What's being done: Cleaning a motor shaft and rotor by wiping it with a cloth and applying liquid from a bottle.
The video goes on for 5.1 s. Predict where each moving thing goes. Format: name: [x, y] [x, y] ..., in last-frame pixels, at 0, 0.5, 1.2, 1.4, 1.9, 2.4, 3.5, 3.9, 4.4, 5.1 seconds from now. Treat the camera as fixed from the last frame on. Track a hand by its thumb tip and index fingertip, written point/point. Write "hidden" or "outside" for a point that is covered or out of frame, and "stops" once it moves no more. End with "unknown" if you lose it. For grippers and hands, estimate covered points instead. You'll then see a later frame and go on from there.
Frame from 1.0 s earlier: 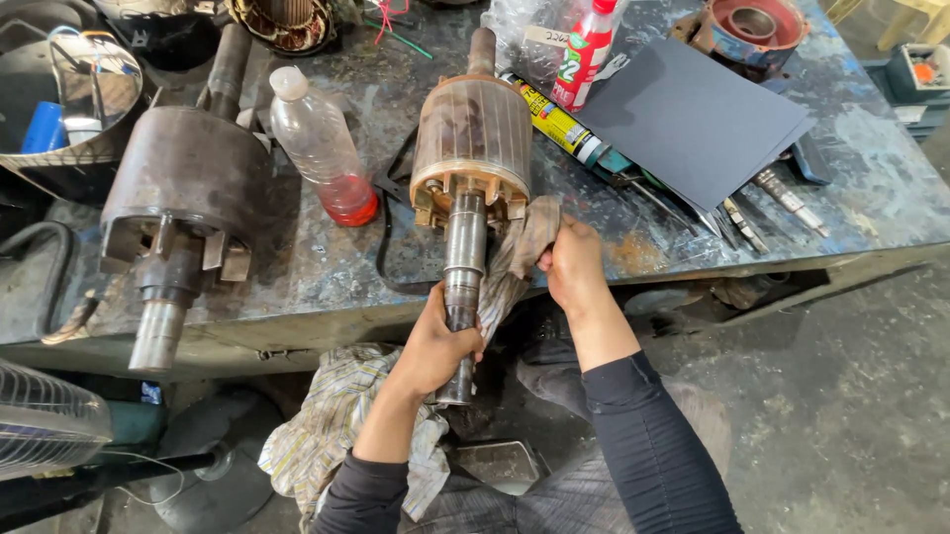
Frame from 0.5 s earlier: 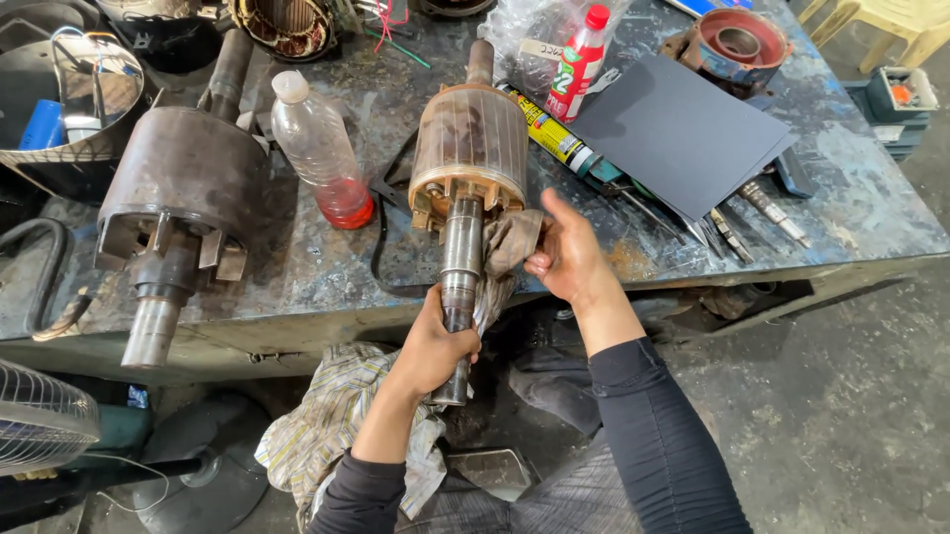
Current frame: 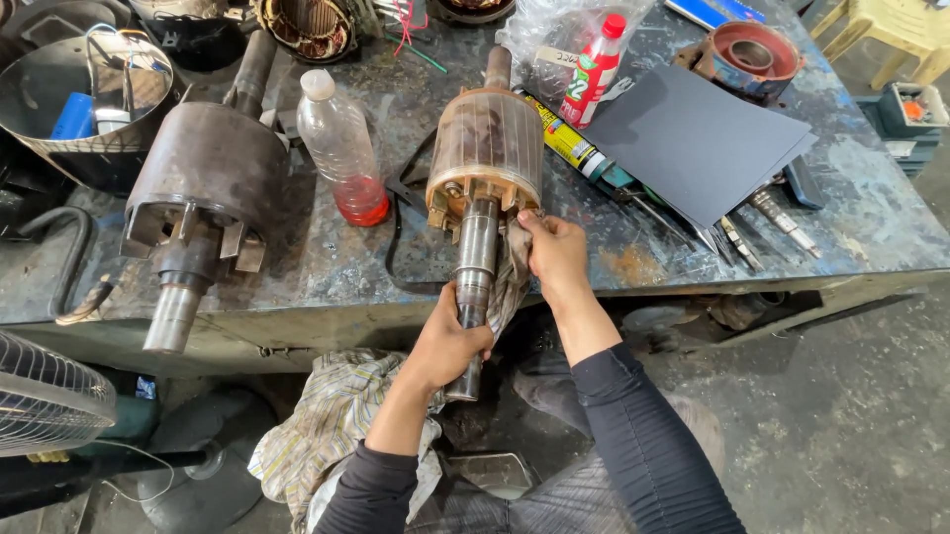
dirty brown rag: [512, 264] [513, 262] [517, 281] [521, 263] [514, 261] [519, 254] [509, 247] [522, 309] [520, 230] [509, 236]
right hand: [522, 215]/[527, 241] [518, 213]/[523, 224] [530, 229]/[536, 254] [549, 211]/[541, 244] [526, 213]/[541, 220] [541, 213]/[536, 225] [529, 212]/[518, 221] [531, 284]/[516, 284] [536, 217]/[545, 192] [531, 200]/[520, 172]

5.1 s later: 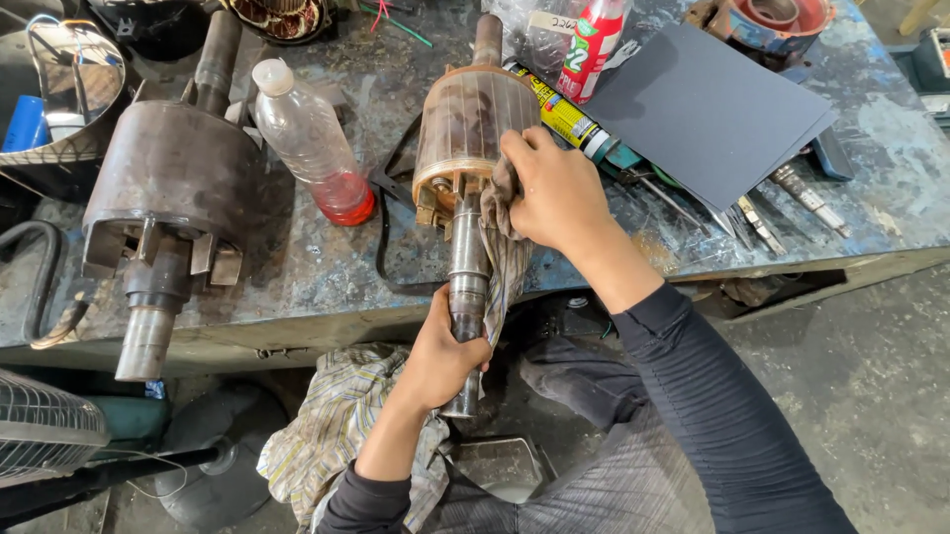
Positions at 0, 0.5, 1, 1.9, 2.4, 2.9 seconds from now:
dirty brown rag: [502, 234] [505, 227] [524, 221] hidden hidden hidden
white cloth: [429, 475] [429, 475] [429, 475] [429, 475] [491, 453] [545, 435]
left hand: [482, 349]/[464, 288] [482, 348]/[463, 284] [483, 349]/[461, 287] [441, 322]/[463, 311] [448, 382]/[450, 376] [479, 439]/[501, 432]
right hand: [525, 192]/[511, 162] [529, 193]/[515, 150] [553, 189]/[539, 171] [542, 402]/[536, 399] [526, 397]/[524, 395] [581, 332]/[546, 345]

